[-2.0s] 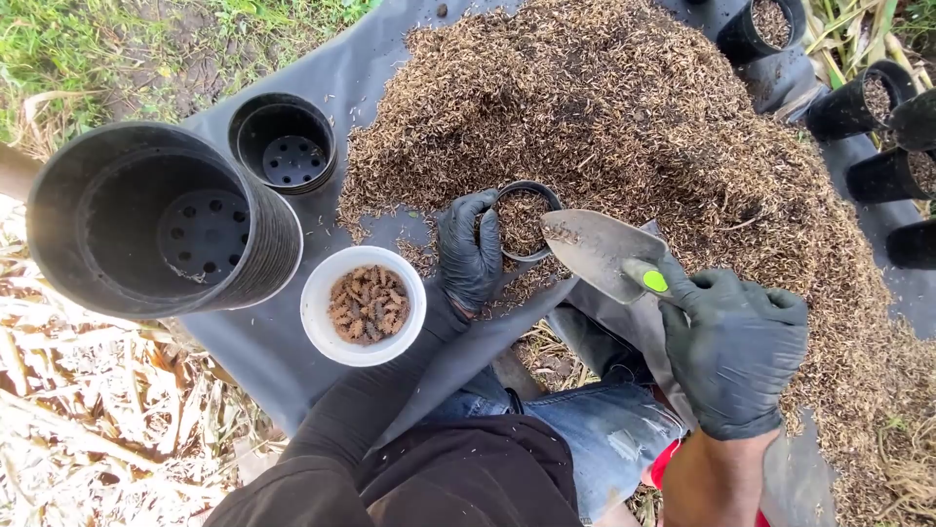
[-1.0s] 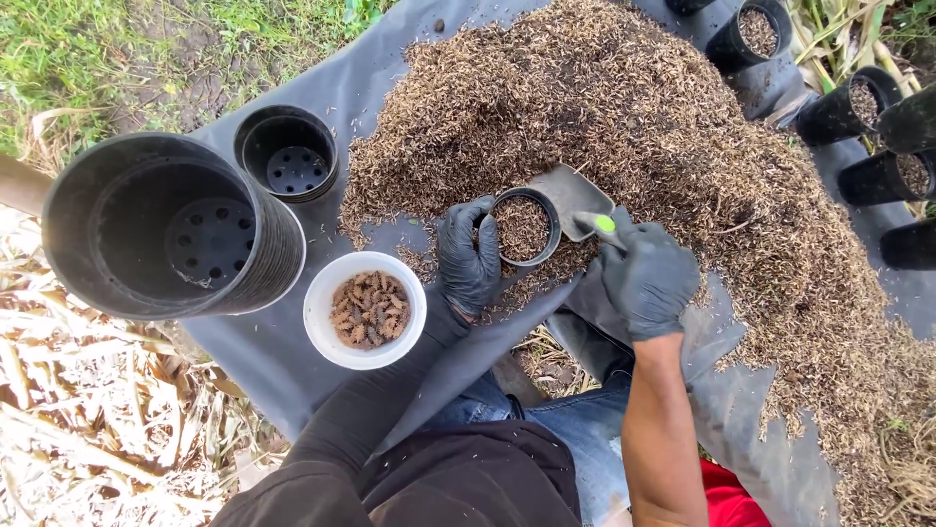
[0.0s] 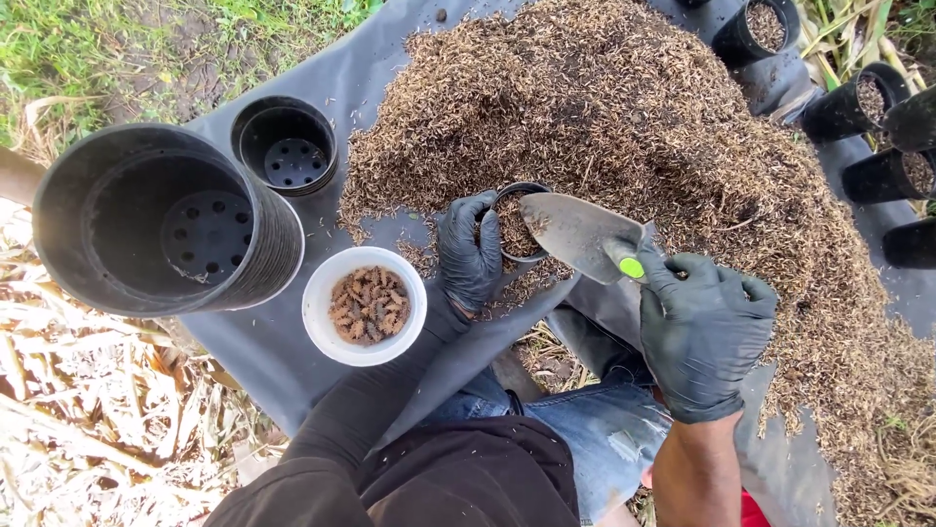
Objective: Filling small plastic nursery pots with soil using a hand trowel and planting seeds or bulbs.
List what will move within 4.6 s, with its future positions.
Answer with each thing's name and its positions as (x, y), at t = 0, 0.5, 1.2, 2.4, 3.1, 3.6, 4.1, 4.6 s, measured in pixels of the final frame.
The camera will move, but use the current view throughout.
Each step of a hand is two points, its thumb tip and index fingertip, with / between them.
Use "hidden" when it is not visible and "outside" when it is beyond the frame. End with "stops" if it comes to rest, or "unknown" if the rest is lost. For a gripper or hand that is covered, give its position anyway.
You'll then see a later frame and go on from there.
metal hand trowel with green spot on handle: (600, 246) (624, 205) (642, 210) (636, 215) (635, 212) (630, 211) (631, 234) (597, 202)
small black nursery pot filled with soil: (521, 222) (521, 224) (542, 217) (522, 222) stops
left hand: (488, 214)/(488, 196) (479, 218)/(482, 201) (507, 208)/(511, 188) (485, 212)/(494, 191) (484, 211)/(491, 191) (498, 223)/(487, 186) stops
right hand: (648, 275)/(639, 257) (658, 247)/(661, 226) (657, 264)/(677, 230) (652, 264)/(674, 226) (651, 263)/(681, 224) (652, 263)/(669, 221) (649, 278)/(659, 256) (616, 250)/(625, 219)

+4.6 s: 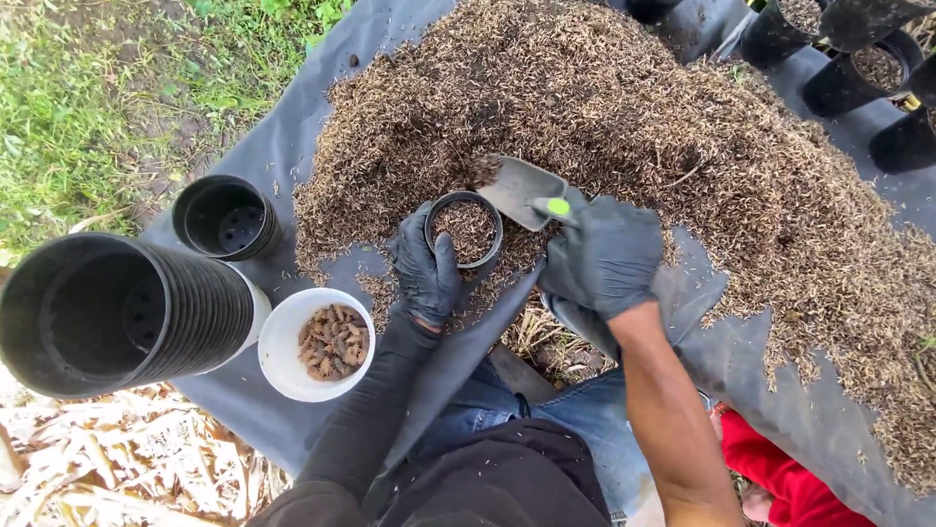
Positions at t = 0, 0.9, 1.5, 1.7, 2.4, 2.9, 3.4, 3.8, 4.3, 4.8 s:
metal hand trowel with green spot on handle: (531, 195) (532, 240) (527, 243) (528, 241) (547, 254) (564, 226) (572, 217) (525, 296) (525, 300) (529, 305)
left hand: (441, 239)/(431, 207) (416, 239)/(413, 209) (429, 245)/(439, 237) (438, 242)/(445, 240) (443, 239)/(451, 231) (428, 238)/(412, 218) (410, 243)/(411, 225) (383, 241)/(391, 206) (408, 222)/(435, 203) (387, 238)/(425, 215)
right hand: (562, 236)/(564, 204) (571, 258)/(600, 257) (545, 276)/(613, 268) (527, 284)/(589, 245) (557, 275)/(609, 253) (605, 256)/(633, 254) (611, 255)/(621, 221) (574, 337)/(571, 296) (574, 334)/(565, 294) (576, 341)/(570, 304)

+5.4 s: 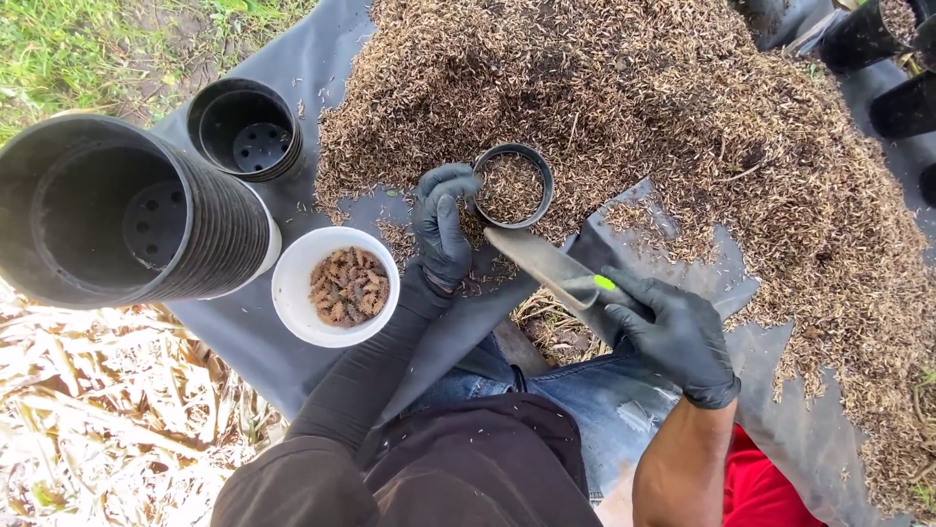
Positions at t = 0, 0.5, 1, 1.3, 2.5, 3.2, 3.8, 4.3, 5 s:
metal hand trowel with green spot on handle: (560, 269) (574, 264) (558, 273) (565, 268) (554, 280) (567, 261) (575, 275) (652, 212) (558, 174)
small black nursery pot filled with soil: (512, 186) (506, 180) (508, 184) (506, 181) (510, 178) (519, 170) (520, 173) (523, 171) (481, 170)
left hand: (441, 195)/(478, 186) (446, 206)/(479, 195) (449, 200)/(483, 176) (453, 199)/(483, 172) (449, 203)/(486, 184) (461, 204)/(494, 165) (463, 202)/(494, 177) (523, 211)/(502, 163) (502, 204)/(467, 202)
right hand: (602, 314)/(603, 272) (620, 310)/(623, 271) (595, 316)/(592, 277) (605, 312)/(606, 270) (601, 320)/(597, 276) (609, 311)/(610, 269) (606, 320)/(608, 282) (666, 278)/(691, 238) (583, 225)/(594, 213)

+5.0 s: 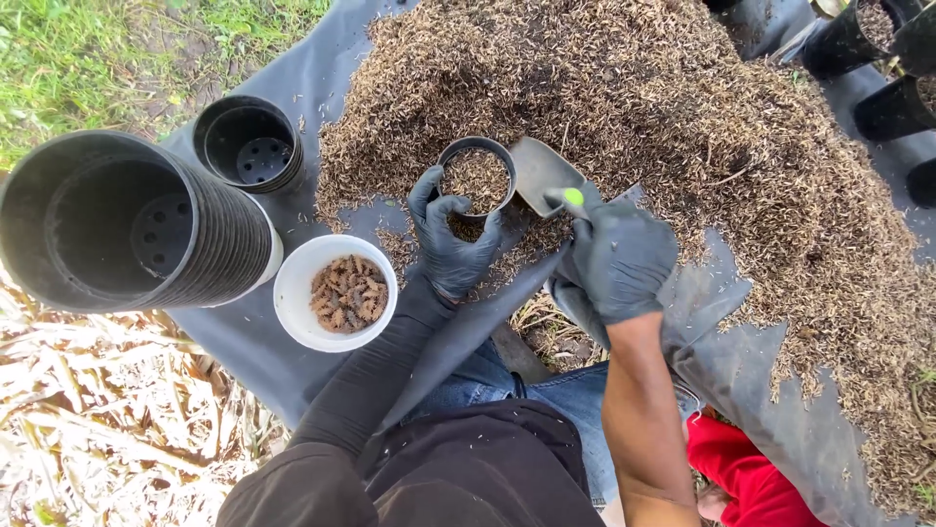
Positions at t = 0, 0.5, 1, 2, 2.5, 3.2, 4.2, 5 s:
metal hand trowel with green spot on handle: (551, 181) (583, 197) (562, 189) (683, 211) stops
small black nursery pot filled with soil: (475, 179) (484, 180) (491, 182) (507, 189) (513, 197) (504, 197) (508, 197) (564, 123)
left hand: (497, 211)/(463, 210) (509, 211)/(473, 200) (516, 217)/(480, 207) (532, 218)/(484, 171) (546, 225)/(492, 182) (535, 229)/(472, 159) (540, 233)/(477, 155) (591, 165)/(537, 69)
right hand: (577, 231)/(587, 218) (624, 240)/(624, 206) (635, 210)/(612, 194) (706, 267)/(726, 233) (706, 271)/(733, 235) (700, 271)/(732, 235) stops

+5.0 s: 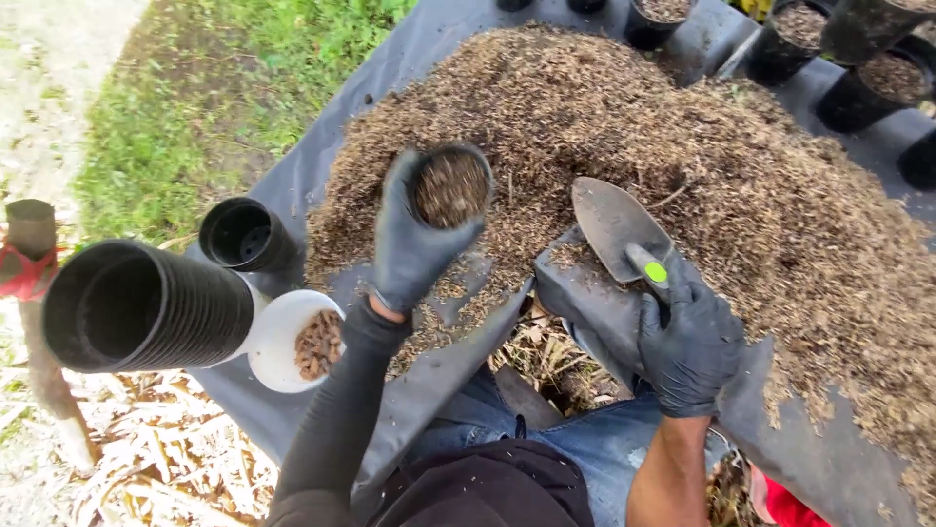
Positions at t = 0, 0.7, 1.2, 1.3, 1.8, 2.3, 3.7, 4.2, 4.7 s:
small black nursery pot filled with soil: (449, 186) (431, 41) outside outside outside outside outside (431, 25) (431, 25)
left hand: (482, 216)/(415, 148) (474, 65)/(400, 21) outside outside (469, 5)/outside (475, 21)/outside outside (430, 11)/outside (544, 136)/(519, 72)

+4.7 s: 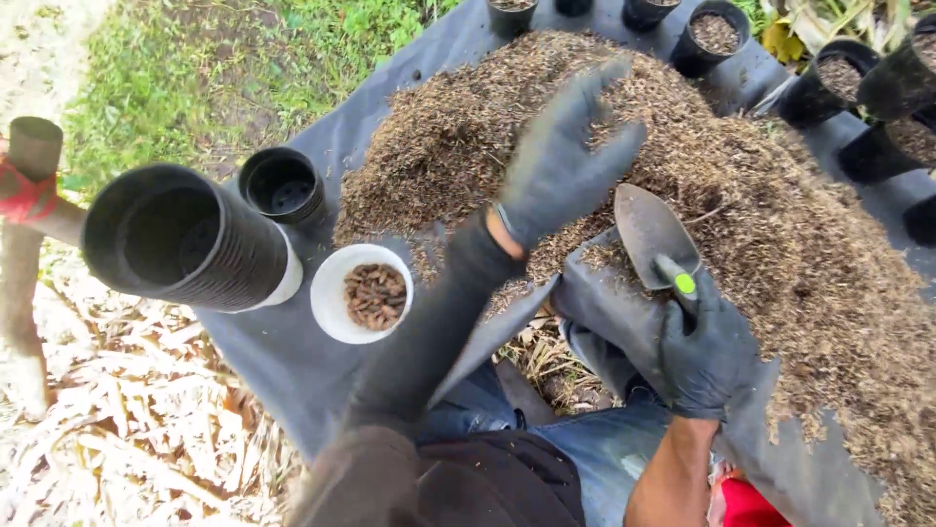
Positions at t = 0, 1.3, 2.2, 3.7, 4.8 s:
small empty black nursery pot: (281, 184) (281, 184) (272, 176) (289, 160) (508, 250)
left hand: (638, 125)/(622, 59) (394, 336)/(355, 300) (345, 183)/(336, 167) (300, 189)/(299, 183) (496, 279)/(496, 283)

